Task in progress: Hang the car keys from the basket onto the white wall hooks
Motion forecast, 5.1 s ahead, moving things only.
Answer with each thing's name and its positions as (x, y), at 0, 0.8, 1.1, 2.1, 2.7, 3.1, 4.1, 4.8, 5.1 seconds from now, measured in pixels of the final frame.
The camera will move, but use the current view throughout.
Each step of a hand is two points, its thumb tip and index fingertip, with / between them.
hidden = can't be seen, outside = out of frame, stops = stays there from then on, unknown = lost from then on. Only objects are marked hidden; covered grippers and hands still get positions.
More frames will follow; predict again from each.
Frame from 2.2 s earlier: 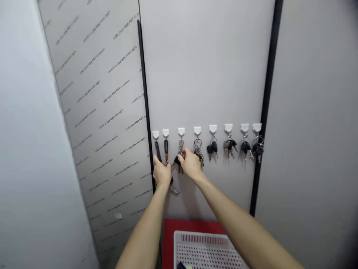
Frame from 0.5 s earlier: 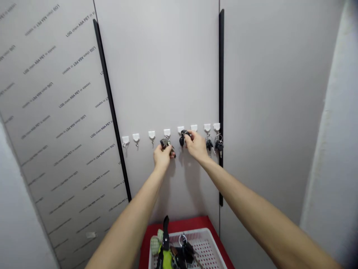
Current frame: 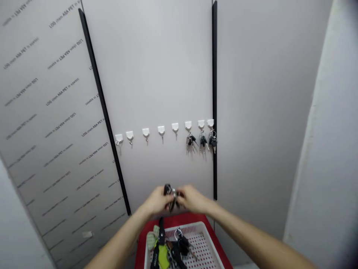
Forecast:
brass keys with rings and round charm: (168, 194) (178, 250) stops
bunch of black and silver keys: (191, 142) (194, 129) (190, 132) hidden hidden outside stops
bunch of black-headed keys: (203, 142) (207, 126) (198, 134) (198, 251) stops
large black keys on a ring: (213, 141) (213, 141) (213, 141) (213, 141) (219, 128) (220, 124) (204, 126) outside outside
left hand: (175, 197)/(174, 199) (191, 131)/(193, 135) (187, 129)/(187, 133) (178, 220)/(180, 223) (169, 235)/(169, 236) (167, 231)/(167, 232) (165, 232)/(164, 233) (140, 157)/(148, 178) (142, 155)/(149, 179)
right hand: (178, 199)/(175, 204) (206, 129)/(206, 124) (197, 136)/(194, 132) (199, 187)/(193, 179) (218, 124)/(215, 127) (220, 123)/(217, 126) (202, 119)/(206, 122) (174, 148)/(173, 169) (170, 148)/(168, 169)

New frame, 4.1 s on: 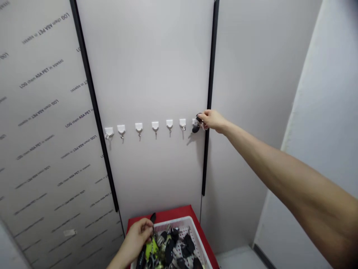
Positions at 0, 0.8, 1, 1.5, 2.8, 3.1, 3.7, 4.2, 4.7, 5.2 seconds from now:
black lanyard keychain with neon green tag: (151, 247) (151, 247) (151, 247) (151, 247) (143, 211) (130, 186) (102, 173) (106, 181) (113, 178) (113, 178)
large black keys on a ring: (198, 124) (196, 267) stops
left hand: (155, 227)/(153, 228) (131, 152)/(139, 174) (134, 150)/(141, 175) (135, 168)/(138, 193) (148, 205)/(148, 199) (136, 180)/(138, 176) (105, 163)/(110, 163) (109, 172)/(113, 171) (130, 217)/(134, 206) (147, 246)/(155, 239)
right hand: (197, 117)/(200, 120) (168, 144)/(166, 166) (164, 144)/(161, 165) (156, 160)/(156, 182) (142, 180)/(145, 184) (128, 160)/(132, 161) (95, 139)/(105, 144) (98, 151)/(108, 153) (153, 231)/(151, 232) (172, 261)/(165, 256)

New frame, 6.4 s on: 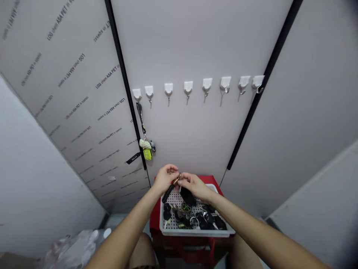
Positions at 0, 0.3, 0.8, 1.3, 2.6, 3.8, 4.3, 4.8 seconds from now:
black car fob with leather strap: (182, 190) (186, 178) (158, 166) (159, 134) (155, 130) stops
black keys with silver clip: hidden (191, 199) (191, 199) (191, 199) (193, 197) (180, 165) (170, 116) (169, 118)
left hand: (179, 174)/(178, 171) (177, 176)/(175, 176) (170, 143)/(165, 147) (151, 100)/(150, 105) (192, 207)/(190, 191) (176, 164)/(177, 157) (170, 102)/(173, 108) (170, 125)/(166, 120)
right hand: (178, 184)/(178, 184) (183, 166)/(183, 170) (167, 158)/(167, 156) (150, 112)/(149, 114) (200, 204)/(195, 198) (178, 157)/(179, 160) (167, 97)/(170, 93) (174, 108)/(174, 104)

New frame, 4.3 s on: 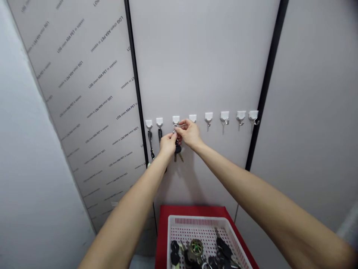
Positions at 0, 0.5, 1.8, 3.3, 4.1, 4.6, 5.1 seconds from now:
brass keys with rings and round charm: (195, 250) (195, 250) (199, 229) (206, 214) (191, 216) (190, 214) (188, 209)
left hand: (178, 133)/(181, 138) (178, 152)/(173, 146) (194, 248)/(198, 241) (204, 232)/(206, 224) (193, 208)/(195, 200) (189, 192)/(191, 187) (189, 184)/(189, 180)
right hand: (175, 128)/(177, 125) (181, 137)/(181, 133) (197, 223)/(201, 219) (211, 195)/(213, 195) (198, 230)/(189, 220) (194, 216)/(189, 209) (191, 199)/(190, 202)

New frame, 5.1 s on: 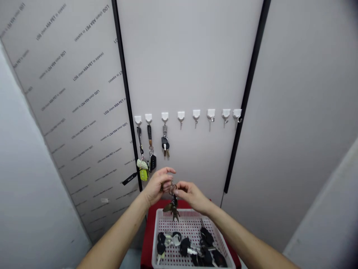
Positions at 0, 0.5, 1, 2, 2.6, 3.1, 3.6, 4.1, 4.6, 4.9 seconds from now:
brass keys with rings and round charm: (172, 202) (183, 160) (182, 138) stops
small bunch of black-headed keys: (174, 239) (174, 239) (174, 239) (181, 226) (180, 207) (197, 150) (197, 129) (198, 132) stops
bunch of black-headed keys: (206, 236) (206, 236) (206, 236) (206, 236) (206, 236) (206, 236) (206, 236) (206, 236) (200, 232) (197, 224)
left hand: (173, 178)/(174, 174) (179, 161)/(181, 155) (180, 142)/(184, 132) (174, 226)/(174, 231) (174, 202)/(175, 204) (194, 159)/(197, 149) (196, 139)/(197, 129) (171, 231)/(177, 226) (189, 246)/(190, 235) (191, 228)/(194, 230)
right hand: (175, 192)/(174, 195) (185, 147)/(187, 150) (183, 125)/(183, 127) (189, 234)/(186, 232) (185, 206)/(185, 211) (199, 144)/(199, 147) (199, 123)/(198, 126) (196, 214)/(192, 212) (202, 236)/(197, 232) (197, 220)/(196, 219)

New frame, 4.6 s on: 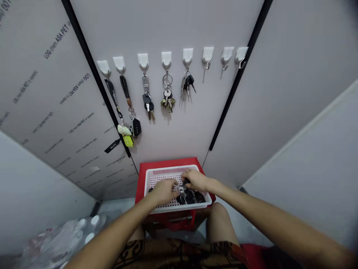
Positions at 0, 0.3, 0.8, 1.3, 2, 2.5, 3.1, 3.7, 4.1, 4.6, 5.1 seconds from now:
bunch of black and silver keys: (182, 198) (182, 198) (182, 198) (182, 198) (182, 198) (186, 196) (183, 169) (197, 142) (215, 112) (224, 77) (219, 86)
bunch of black-headed keys: (186, 182) (183, 177) (181, 169) (187, 146) (204, 83) stops
left hand: (176, 194)/(177, 185) (178, 180)/(181, 181) (178, 164)/(179, 166) (187, 139)/(186, 138) (203, 109)/(206, 94) (180, 199)/(183, 193) (181, 162)/(182, 157) (195, 133)/(194, 127) (210, 111)/(211, 107) (225, 106)/(231, 94) (191, 196)/(194, 188)
right hand: (187, 185)/(183, 183) (184, 174)/(182, 173) (182, 164)/(183, 163) (191, 137)/(190, 139) (213, 71)/(210, 70) unknown

